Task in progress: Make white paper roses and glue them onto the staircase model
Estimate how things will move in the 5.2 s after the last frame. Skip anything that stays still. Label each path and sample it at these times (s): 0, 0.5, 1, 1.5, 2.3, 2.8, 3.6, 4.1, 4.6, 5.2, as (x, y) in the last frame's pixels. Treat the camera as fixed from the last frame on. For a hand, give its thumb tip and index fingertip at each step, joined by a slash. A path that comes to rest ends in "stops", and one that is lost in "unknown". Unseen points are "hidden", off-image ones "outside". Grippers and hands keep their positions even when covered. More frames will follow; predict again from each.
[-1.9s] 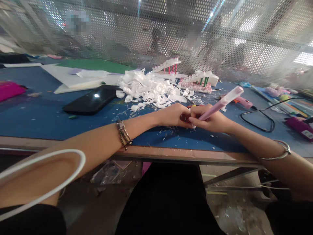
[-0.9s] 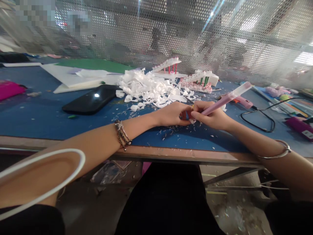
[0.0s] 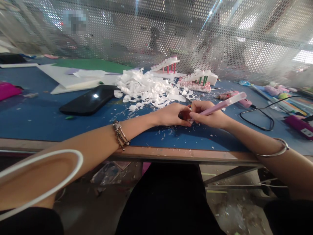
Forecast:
small white paper rose piece: (189, 119) (190, 114) (190, 112) (189, 114) (189, 119) (189, 114) (188, 118) (188, 111) (189, 110) (187, 114)
left hand: (192, 126)/(189, 120) (192, 125)/(186, 122) (191, 125)/(185, 122) (191, 125)/(185, 122) (192, 125)/(187, 121) (189, 125)/(185, 123) (188, 124)/(184, 121) (188, 123)/(185, 120) (190, 121)/(186, 118) (187, 122)/(184, 119)

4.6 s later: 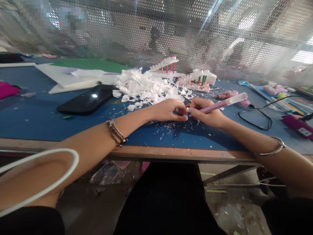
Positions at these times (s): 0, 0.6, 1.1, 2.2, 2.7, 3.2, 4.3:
pink pen-shaped craft tool: (219, 105) (214, 105) (213, 107) (214, 108) (216, 107) (215, 104) (212, 108)
small white paper rose piece: (188, 110) (186, 114) (184, 117) (185, 116) (186, 112) (187, 111) (183, 117)
right hand: (188, 110)/(196, 114) (185, 115)/(193, 118) (185, 114)/(191, 116) (185, 113)/(191, 116) (186, 112)/(192, 115) (187, 112)/(192, 115) (183, 116)/(190, 118)

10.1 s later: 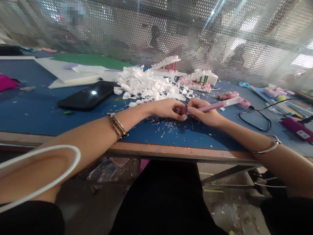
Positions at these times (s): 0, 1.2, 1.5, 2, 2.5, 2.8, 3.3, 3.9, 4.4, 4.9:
pink pen-shaped craft tool: (217, 105) (216, 106) (215, 106) (215, 104) (214, 108) (218, 101) (224, 98) (225, 101) stops
small white paper rose piece: (187, 111) (186, 113) (186, 115) (186, 115) (185, 115) (189, 109) (188, 107) (188, 104) (187, 106) (189, 109)
left hand: (185, 122)/(182, 118) (185, 122)/(182, 118) (184, 122)/(182, 118) (185, 122)/(182, 118) (184, 122)/(182, 118) (187, 119)/(185, 116) (187, 110)/(192, 106) (188, 101)/(189, 97) (188, 111)/(191, 107) (191, 114)/(191, 110)
right hand: (187, 109)/(190, 114) (186, 110)/(190, 116) (185, 110)/(190, 116) (185, 110)/(190, 117) (185, 111)/(189, 116) (190, 104)/(193, 114) (198, 95)/(198, 108) (198, 94)/(198, 102) (195, 98)/(198, 102) (192, 102)/(198, 106)

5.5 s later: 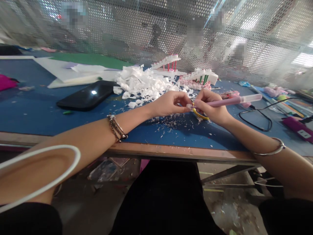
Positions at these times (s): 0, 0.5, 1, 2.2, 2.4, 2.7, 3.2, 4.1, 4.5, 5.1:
pink pen-shaped craft tool: (226, 102) (227, 102) (228, 102) (229, 102) (228, 104) (229, 104) (232, 101) stops
left hand: (193, 112)/(190, 107) (192, 110)/(189, 106) (192, 109)/(189, 105) (191, 109)/(191, 105) (192, 108)/(191, 103) (192, 107)/(194, 103) (192, 108)/(193, 102) (192, 103)/(193, 103) stops

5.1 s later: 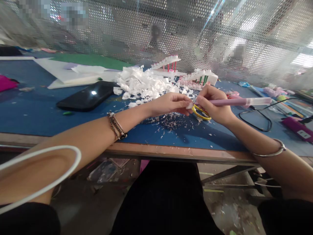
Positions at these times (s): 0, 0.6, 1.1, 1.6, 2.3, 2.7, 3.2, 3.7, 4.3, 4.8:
left hand: (193, 105)/(192, 107) (192, 109)/(196, 106) (190, 110)/(195, 108) (190, 112)/(195, 111) (191, 112)/(195, 109) (192, 109)/(195, 108) (191, 112)/(191, 110) (190, 109)/(195, 105) (192, 112)/(190, 111) (193, 111)/(189, 111)
right hand: (196, 98)/(202, 103) (196, 98)/(203, 104) (194, 100)/(201, 104) (194, 103)/(200, 106) (193, 104)/(198, 107) (196, 100)/(201, 105) stops

